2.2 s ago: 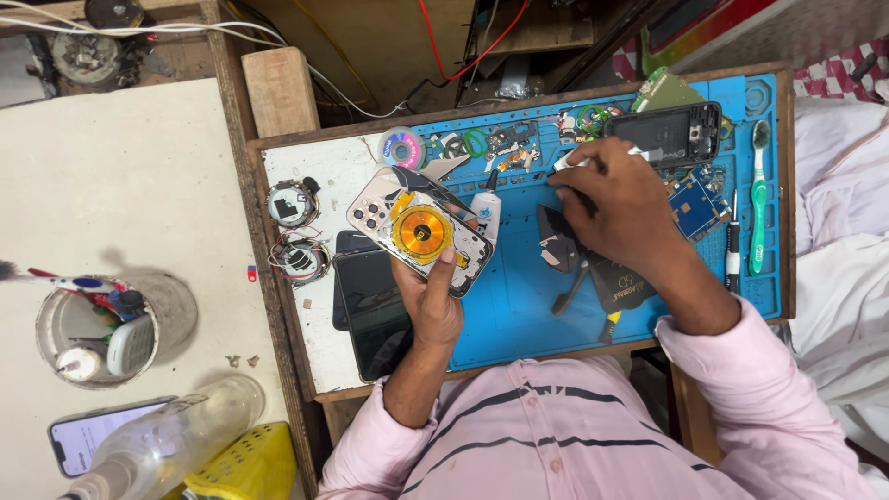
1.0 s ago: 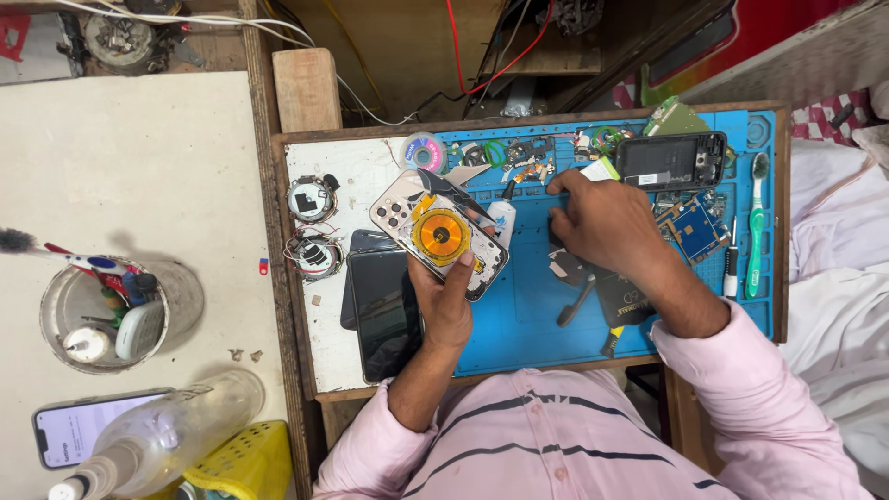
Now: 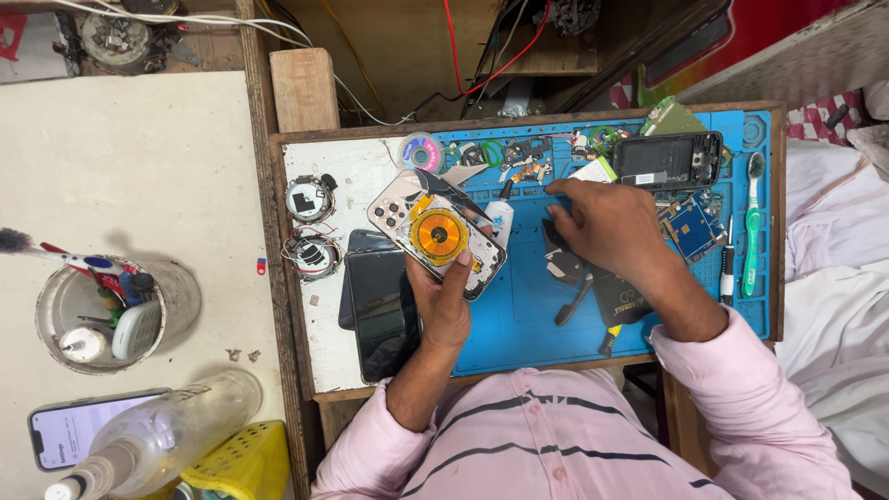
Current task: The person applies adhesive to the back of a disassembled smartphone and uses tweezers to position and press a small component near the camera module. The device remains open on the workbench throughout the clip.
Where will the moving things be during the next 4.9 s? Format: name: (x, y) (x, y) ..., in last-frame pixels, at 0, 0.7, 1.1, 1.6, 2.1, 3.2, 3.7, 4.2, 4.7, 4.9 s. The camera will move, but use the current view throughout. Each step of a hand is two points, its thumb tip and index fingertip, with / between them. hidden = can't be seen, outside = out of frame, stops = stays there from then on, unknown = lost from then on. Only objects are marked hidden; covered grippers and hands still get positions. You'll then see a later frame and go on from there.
opened smartphone with orange charging coil: (438, 235) (437, 224) (435, 221) (435, 220) (435, 218) (460, 238) (494, 245) (523, 219) (527, 237) (526, 237)
left hand: (467, 253)/(439, 213) (463, 240)/(447, 204) (460, 237)/(440, 199) (459, 232)/(441, 197) (458, 230)/(442, 195) (445, 252)/(450, 216) (464, 262)/(501, 223) (471, 221)/(538, 204) (481, 239)/(545, 226) (483, 237)/(545, 226)
right hand: (552, 210)/(550, 189) (539, 196)/(546, 191) (538, 189)/(544, 183) (552, 199)/(553, 193) (538, 189)/(543, 181) (577, 245)/(581, 238) (588, 245)/(602, 237) (590, 227)/(610, 189) (567, 234)/(586, 205) (570, 231)/(590, 206)

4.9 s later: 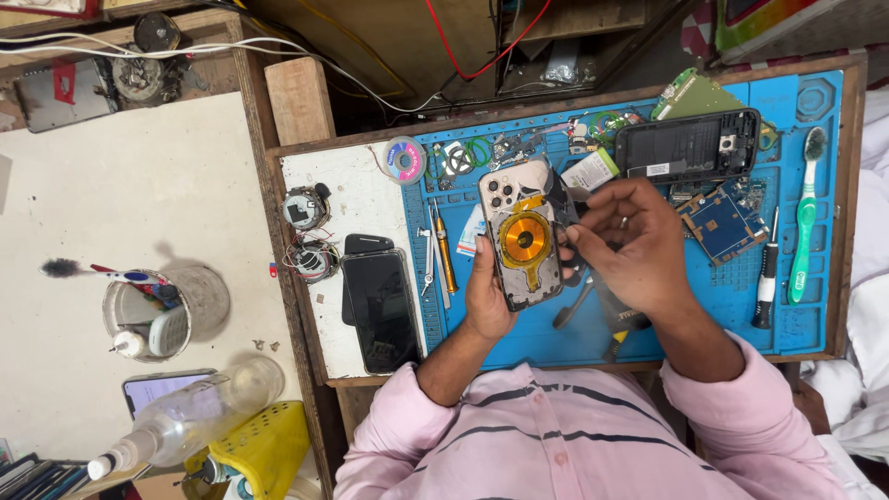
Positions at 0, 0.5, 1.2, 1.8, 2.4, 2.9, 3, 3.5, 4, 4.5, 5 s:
opened smartphone with orange charging coil: (522, 236) (530, 242) (521, 254) (534, 259) (530, 267) (528, 270) stops
left hand: (474, 239)/(546, 222) (485, 244)/(550, 228) (485, 258)/(540, 230) (515, 292)/(522, 222) (512, 297)/(515, 232) (512, 296)/(507, 234) (511, 296)/(509, 236) (506, 292)/(509, 234) (512, 296)/(501, 235) stops
right hand: (570, 229)/(592, 201) (578, 235)/(599, 225) (575, 246)/(585, 230) (561, 250)/(580, 248) (552, 257)/(566, 249) (547, 258)/(562, 253) (553, 250)/(566, 248) (548, 262)/(562, 252) (549, 257)/(561, 251) (542, 257)/(549, 245) (542, 260)/(549, 248)

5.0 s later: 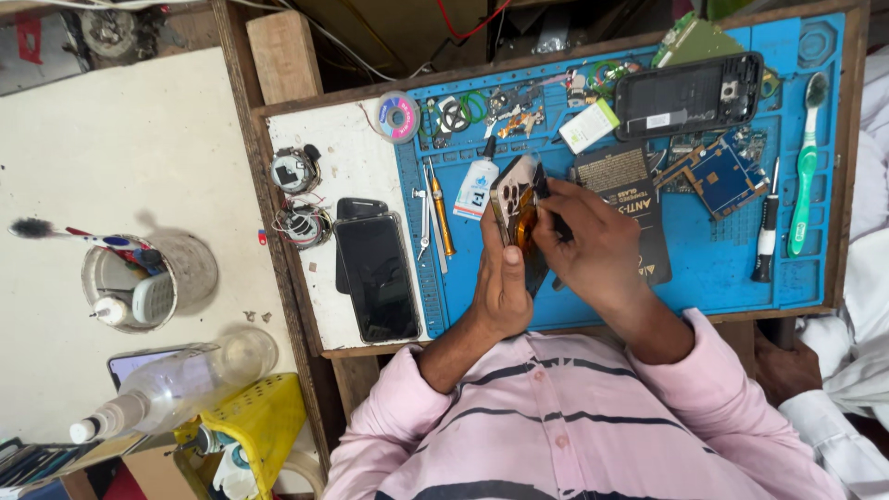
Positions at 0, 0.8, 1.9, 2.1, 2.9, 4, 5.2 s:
opened smartphone with orange charging coil: (520, 222) (520, 222) (509, 228) (508, 227) (506, 224) (510, 154) hidden
left hand: (510, 247)/(499, 192) (507, 245)/(496, 194) (490, 241)/(502, 189) (489, 239)/(507, 191) (480, 234)/(499, 185) (509, 166)/(519, 113) (486, 201)/(466, 117)
right hand: (540, 213)/(547, 200) (541, 209)/(550, 199) (618, 199)/(608, 191) (629, 196)/(622, 188) (681, 220)/(673, 223) (380, 170)/(328, 112) (183, 246)/(146, 262)

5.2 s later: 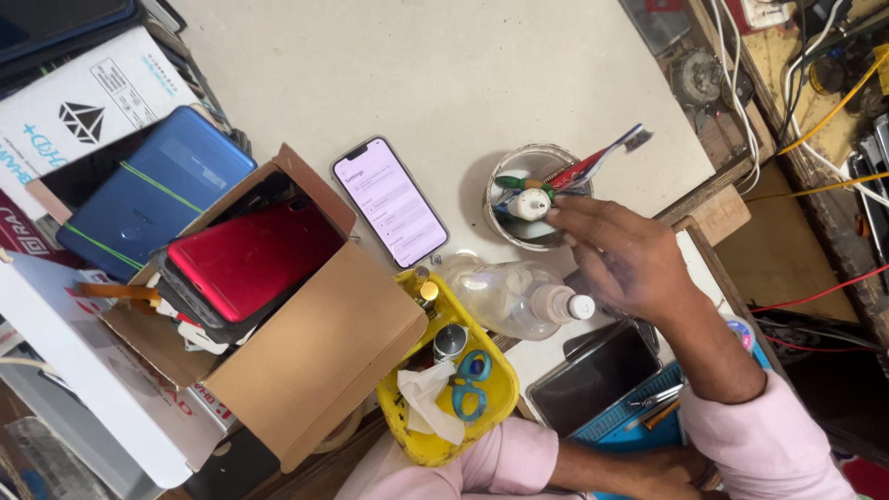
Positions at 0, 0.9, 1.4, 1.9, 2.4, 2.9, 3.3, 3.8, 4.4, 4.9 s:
opened smartphone with orange charging coil: hidden hidden (736, 448) (744, 469) (753, 434) (751, 445) (740, 454) (721, 471) (685, 497) outside
yellow plastic basket with tools: (444, 372) (444, 372) (444, 372) (458, 377) (481, 353) (488, 368) (465, 391) (415, 383) (475, 404) (475, 404)
left hand: outside/(750, 416) outside/(734, 416) outside/(757, 443) outside/(752, 488) outside/(749, 455) outside/(753, 460) outside/(733, 483) outside/(691, 450) outside/(693, 492) outside
right hand: (586, 242)/(565, 216) (596, 265)/(593, 205) (734, 272)/(744, 254) (509, 400)/(489, 398) (563, 365)/(534, 361) (570, 386)/(540, 374) (538, 416)/(520, 403) (452, 425)/(426, 400) outside outside

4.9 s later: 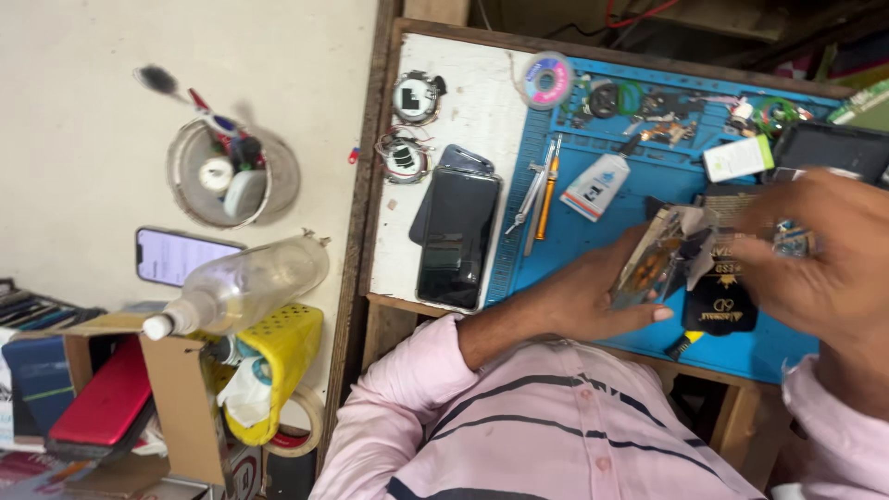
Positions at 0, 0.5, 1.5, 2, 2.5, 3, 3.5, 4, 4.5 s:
opened smartphone with orange charging coil: (656, 257) (653, 263) (624, 262) (623, 255) (616, 250) (607, 246) (605, 240) (657, 218) (643, 220)
long steel tweezers: (535, 219) (535, 219) (512, 201) outside (855, 249) (830, 236) (844, 256) (787, 302) (752, 294)
left hand: (662, 317)/(664, 224) (666, 312)/(670, 218) (642, 285)/(645, 244) (638, 287)/(644, 229) (623, 278)/(632, 238) (613, 268)/(624, 224) (610, 257)/(624, 217) (593, 194)/(684, 199) (575, 198)/(672, 204)
right hand: (727, 240)/(755, 232) (575, 191)/(546, 177) (568, 195)/(563, 186) (868, 204)/outside (857, 309)/(812, 232) (789, 230)/(780, 205) (783, 222)/(786, 206) (755, 272)/(782, 264) (737, 267)/(778, 279)

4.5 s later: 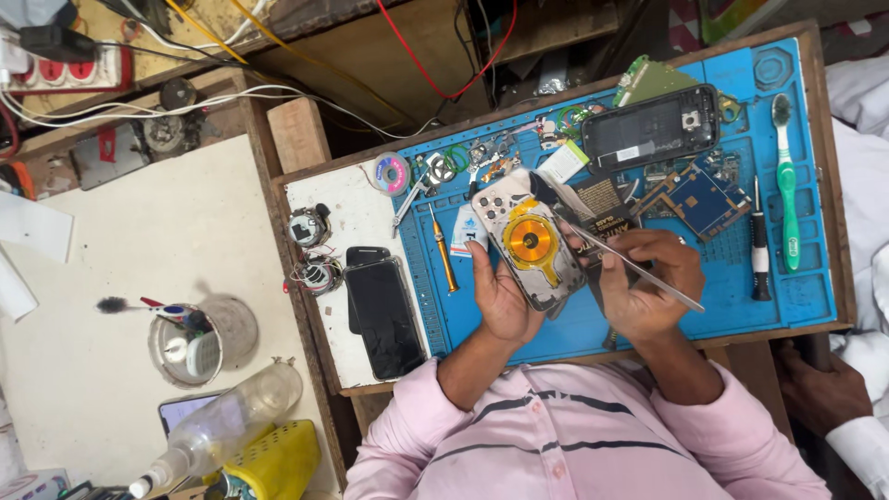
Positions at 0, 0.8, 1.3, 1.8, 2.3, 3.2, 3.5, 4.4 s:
opened smartphone with orange charging coil: (529, 239) (539, 251) (543, 251) (539, 250) stops
long steel tweezers: (635, 267) (632, 212) (631, 187) (667, 235) (633, 275) (610, 270) (600, 266) (611, 253)
left hand: (466, 245)/(545, 216) (484, 252)/(558, 230) (491, 245)/(559, 226) (492, 250)/(558, 229) (492, 254)/(553, 235) (490, 253)/(541, 224) stops
right hand: (605, 250)/(639, 248) (587, 230)/(594, 227) (590, 205)/(597, 193) (669, 259)/(672, 216) (600, 264)/(603, 250) (576, 250)/(589, 249) (566, 247)/(579, 246) (573, 237)/(588, 236)

